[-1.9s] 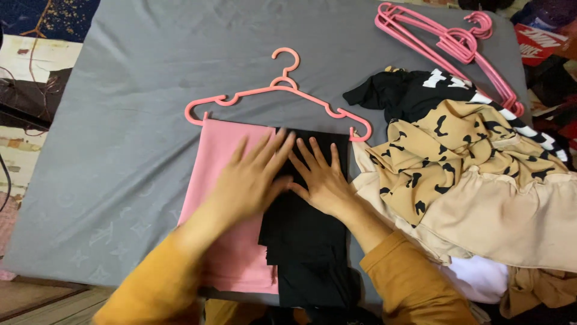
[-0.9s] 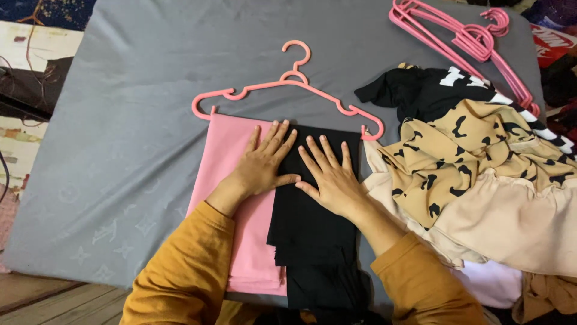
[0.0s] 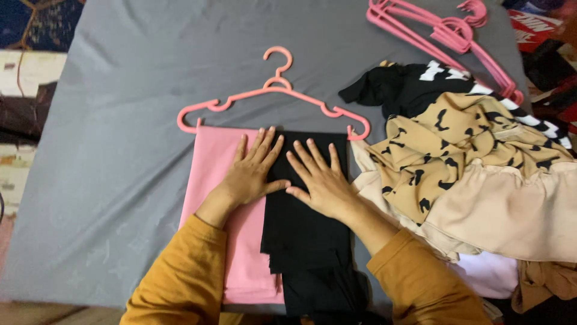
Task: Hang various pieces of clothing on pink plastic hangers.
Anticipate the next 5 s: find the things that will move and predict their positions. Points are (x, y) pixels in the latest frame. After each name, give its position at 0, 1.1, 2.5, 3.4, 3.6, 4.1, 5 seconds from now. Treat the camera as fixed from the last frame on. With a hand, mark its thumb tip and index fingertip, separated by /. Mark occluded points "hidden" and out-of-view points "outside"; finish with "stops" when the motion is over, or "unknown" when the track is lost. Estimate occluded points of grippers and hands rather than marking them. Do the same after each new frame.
left hand: (288, 186)/(280, 137) (289, 186)/(280, 137) (289, 186)/(281, 137) (289, 187)/(281, 138) (289, 187)/(281, 137) (288, 185)/(279, 138) (280, 205)/(288, 158)
right hand: (289, 191)/(290, 151) (289, 191)/(290, 152) (289, 191)/(290, 152) (289, 192)/(290, 152) (289, 192)/(290, 152) (291, 188)/(296, 148) (293, 184)/(303, 144)

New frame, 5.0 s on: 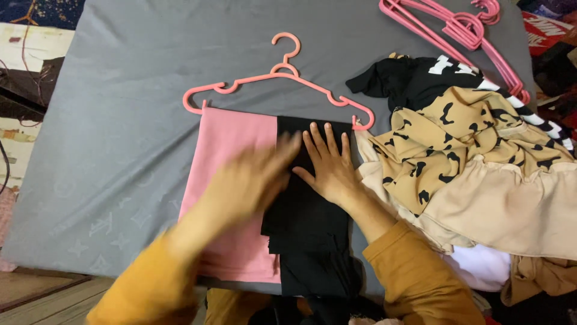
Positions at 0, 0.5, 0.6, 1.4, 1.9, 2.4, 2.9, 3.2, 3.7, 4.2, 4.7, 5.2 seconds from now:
pink plastic hanger: (284, 74) (284, 74) (284, 74) (281, 63) (291, 71) (286, 90) (286, 90) (284, 90) (284, 91) (285, 91) (286, 81) (286, 83)
folded black garment: (311, 206) (311, 206) (311, 206) (311, 206) (311, 206) (311, 206) (311, 206) (311, 206) (311, 206) (311, 206) (312, 193) (311, 197)
left hand: (282, 188)/(293, 142) (302, 148)/(300, 113) (302, 148)/(300, 113) (215, 84)/(186, 55) (231, 98)/(226, 71) (250, 103)/(242, 69) (268, 119)/(241, 72) (268, 117)/(251, 73) (260, 119)/(255, 74) (277, 125)/(254, 72) (285, 128)/(262, 76) (282, 135)/(265, 78)
right hand: (296, 170)/(307, 131) (321, 134)/(323, 109) (337, 114)/(339, 94) (356, 97)/(359, 89) (355, 112)/(360, 103) (354, 116)/(359, 109) (354, 117)/(359, 109) (354, 118)/(359, 110) (345, 118)/(353, 103) (277, 232)/(273, 186) (330, 236)/(306, 211) (310, 222)/(308, 180)

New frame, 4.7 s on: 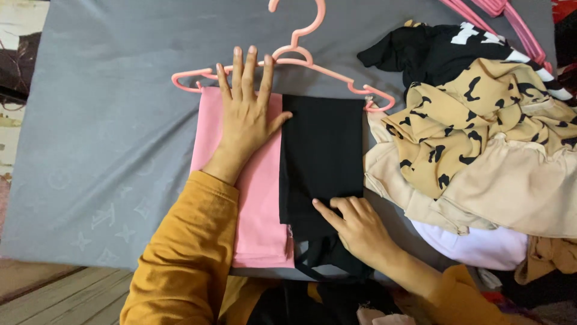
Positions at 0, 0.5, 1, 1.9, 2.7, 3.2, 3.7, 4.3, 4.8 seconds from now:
left hand: (290, 114)/(265, 57) (287, 121)/(268, 58) (288, 125)/(269, 59) (286, 125)/(267, 59) (290, 128)/(272, 59) (288, 126)/(268, 58) (287, 129)/(266, 61) (305, 126)/(292, 79) (338, 193)/(349, 149)
right hand: (341, 226)/(316, 201) (321, 214)/(318, 170) (277, 245)/(263, 197) (291, 208)/(283, 163) (354, 236)/(327, 202) (335, 212)/(328, 185) (288, 220)/(271, 182) (362, 92)/(360, 90) (362, 93)/(361, 89)

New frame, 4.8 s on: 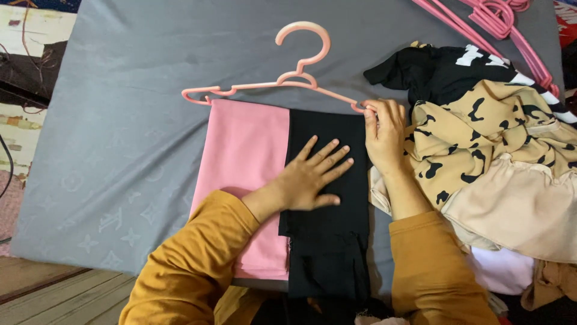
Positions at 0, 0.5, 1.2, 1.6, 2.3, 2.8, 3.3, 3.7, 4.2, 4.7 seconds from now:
left hand: (340, 206)/(352, 163) (344, 240)/(370, 208) (325, 177)/(327, 137) (321, 179)/(325, 139) stops

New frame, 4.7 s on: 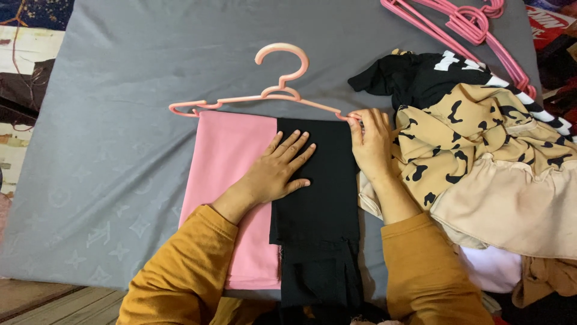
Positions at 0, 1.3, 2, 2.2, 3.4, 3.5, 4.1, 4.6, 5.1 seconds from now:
right hand: (350, 117)/(353, 116) (352, 119)/(346, 103) stops

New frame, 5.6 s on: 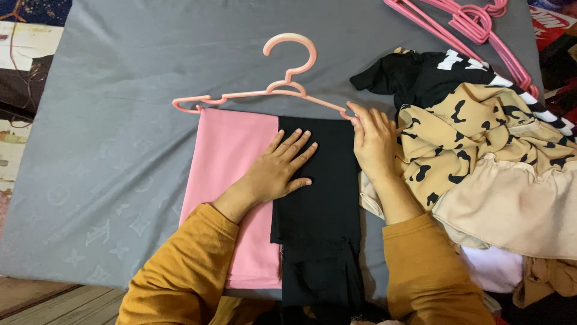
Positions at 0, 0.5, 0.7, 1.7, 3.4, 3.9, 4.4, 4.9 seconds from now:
pink plastic hanger: (286, 92) (286, 92) (286, 91) (286, 91) outside (130, 73) (121, 64) (121, 64)
folded pink garment: (224, 181) (224, 181) (224, 181) (224, 181) outside (59, 215) (43, 186) (43, 186)
folded black garment: (317, 209) (317, 209) (317, 209) (317, 209) (32, 290) (157, 210) (146, 200) (146, 200)
left hand: (312, 182)/(315, 143) (311, 182)/(316, 143) (311, 182)/(315, 144) (297, 196)/(294, 153) outside (22, 243)/outside (154, 193)/(151, 138) (317, 138)/(313, 102)
right hand: (354, 118)/(349, 103) (354, 119)/(349, 104) (354, 118)/(350, 103) (354, 118)/(350, 104) (19, 127)/(1, 117) (212, 98)/(204, 100) (251, 113)/(248, 99) (405, 76)/(408, 51)

